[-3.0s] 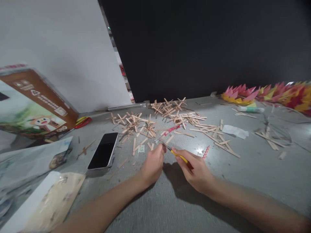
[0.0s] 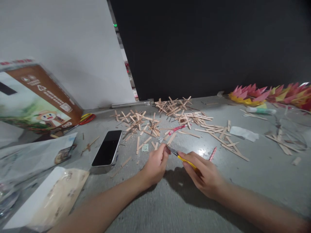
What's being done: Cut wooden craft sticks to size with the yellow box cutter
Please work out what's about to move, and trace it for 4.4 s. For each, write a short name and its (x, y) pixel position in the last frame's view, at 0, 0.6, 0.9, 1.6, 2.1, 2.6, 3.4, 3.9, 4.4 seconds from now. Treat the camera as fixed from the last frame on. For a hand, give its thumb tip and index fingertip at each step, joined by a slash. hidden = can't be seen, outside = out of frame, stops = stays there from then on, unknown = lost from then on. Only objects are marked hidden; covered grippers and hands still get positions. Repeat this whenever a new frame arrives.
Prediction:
yellow box cutter: (185, 160) (184, 154) (189, 158) (185, 158) (185, 159) (187, 159) (179, 156) (180, 156) (179, 158)
wooden craft stick: (171, 139) (171, 139) (171, 138) (171, 139) (173, 140) (173, 141) (172, 145) (173, 146) (171, 144)
right hand: (187, 165)/(178, 155) (189, 159)/(181, 149) (188, 162)/(184, 147) (188, 165)/(178, 152) (186, 164)/(177, 151) (186, 162)/(177, 152) (187, 167)/(177, 151) (187, 164)/(178, 152) (188, 167)/(178, 154)

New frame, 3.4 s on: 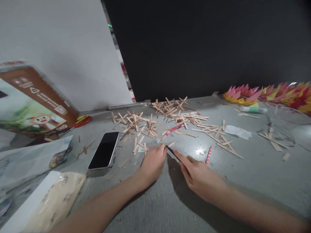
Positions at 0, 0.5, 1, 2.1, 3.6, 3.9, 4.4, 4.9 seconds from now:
yellow box cutter: (176, 156) (177, 156) (176, 158) (176, 154) (175, 153) (175, 153) (185, 144) (179, 152)
wooden craft stick: (169, 146) (170, 146) (168, 145) (169, 145) (168, 143) (169, 144) (167, 140) (163, 138)
left hand: (166, 150)/(166, 154) (166, 150)/(167, 153) (165, 148)/(165, 155) (165, 149)/(166, 154) (165, 148)/(165, 153) (165, 148)/(165, 153) (164, 146)/(164, 150) (162, 147)/(164, 146)
right hand: (183, 166)/(174, 151) (184, 164)/(175, 153) (184, 166)/(175, 154) (184, 161)/(174, 151) (183, 162)/(174, 151) (183, 161)/(174, 151) (187, 153)/(181, 139) (183, 159)/(175, 146)

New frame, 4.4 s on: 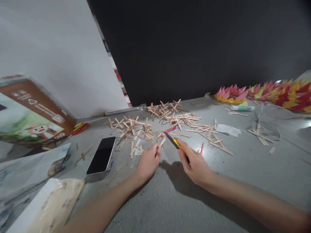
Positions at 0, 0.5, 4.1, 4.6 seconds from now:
yellow box cutter: (178, 145) (172, 153) (187, 136) (181, 141)
left hand: (159, 148)/(160, 152) (157, 149)/(159, 148) (166, 131)/(166, 129) (164, 144)/(167, 151)
right hand: (180, 153)/(174, 141) (177, 159)/(169, 148) (179, 142)/(181, 144) (181, 141)/(178, 140)

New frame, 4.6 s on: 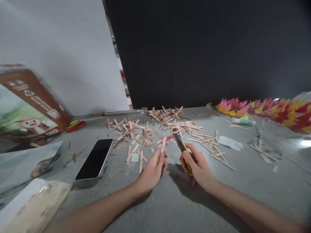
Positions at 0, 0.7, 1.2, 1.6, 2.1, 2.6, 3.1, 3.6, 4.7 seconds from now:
yellow box cutter: (183, 150) (180, 159) (178, 159) (178, 160) (179, 161) (184, 169) (189, 157) (185, 160) (184, 162)
wooden craft stick: (163, 145) (161, 146) (162, 146) (163, 147) (164, 147) (165, 146) (168, 147) (171, 163) (173, 164)
left hand: (165, 152)/(167, 160) (165, 154)/(165, 147) (165, 154)/(165, 147) (166, 155)/(165, 146) (166, 156)/(166, 147) (165, 153)/(167, 147) (167, 154)/(167, 154) (174, 165)/(174, 166) (174, 163)/(173, 167)
right hand: (184, 151)/(180, 149) (179, 163)/(173, 156) (179, 163)/(172, 159) (180, 164)/(172, 159) (180, 166)/(171, 156) (180, 162)/(177, 167) (184, 160)/(180, 155) (177, 162)/(177, 160) (178, 163)/(177, 162)

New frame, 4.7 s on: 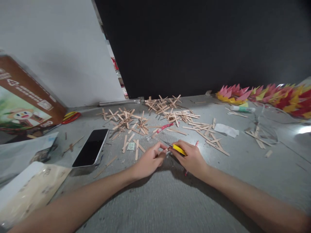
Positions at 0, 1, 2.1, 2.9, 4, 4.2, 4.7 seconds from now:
yellow box cutter: (178, 149) (170, 150) (177, 152) (177, 152) (175, 155) (174, 154) (176, 155)
right hand: (172, 150)/(171, 149) (171, 154)/(168, 151) (184, 152)/(175, 152) (188, 154)/(177, 152) (187, 175)/(179, 158) (187, 175)/(178, 159) (185, 164)/(180, 162)

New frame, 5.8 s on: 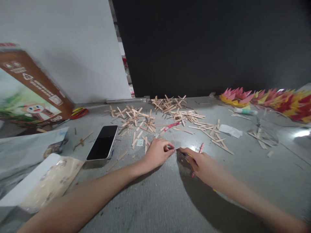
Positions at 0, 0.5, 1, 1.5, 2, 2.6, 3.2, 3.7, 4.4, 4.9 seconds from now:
yellow box cutter: (189, 157) (191, 155) (196, 144) (186, 148) (184, 141) (182, 157) (181, 140) (175, 143) (181, 140) (182, 146)
wooden craft stick: (176, 150) (175, 149) (177, 147) (175, 151) (171, 141) (168, 140) (162, 135) (164, 136) (168, 135) (174, 149)
red patterned pencil: (197, 161) (197, 161) (197, 161) (197, 161) (193, 166) (193, 163) stops
left hand: (174, 151)/(175, 149) (174, 150)/(174, 148) (174, 149)/(173, 152) (174, 148)/(174, 150) (168, 138)/(167, 141) (169, 135)/(169, 137) (171, 138)/(167, 135) (173, 141)/(166, 130) (173, 142)/(171, 142) (176, 154)/(178, 150)
right hand: (190, 158)/(180, 152) (189, 152)/(182, 149) (194, 145)/(193, 146) (178, 151)/(184, 154) (173, 141)/(176, 147) (177, 150)/(172, 145) (179, 142)/(174, 136) (178, 147)/(170, 144) (181, 143)/(175, 138) (183, 147)/(191, 149)

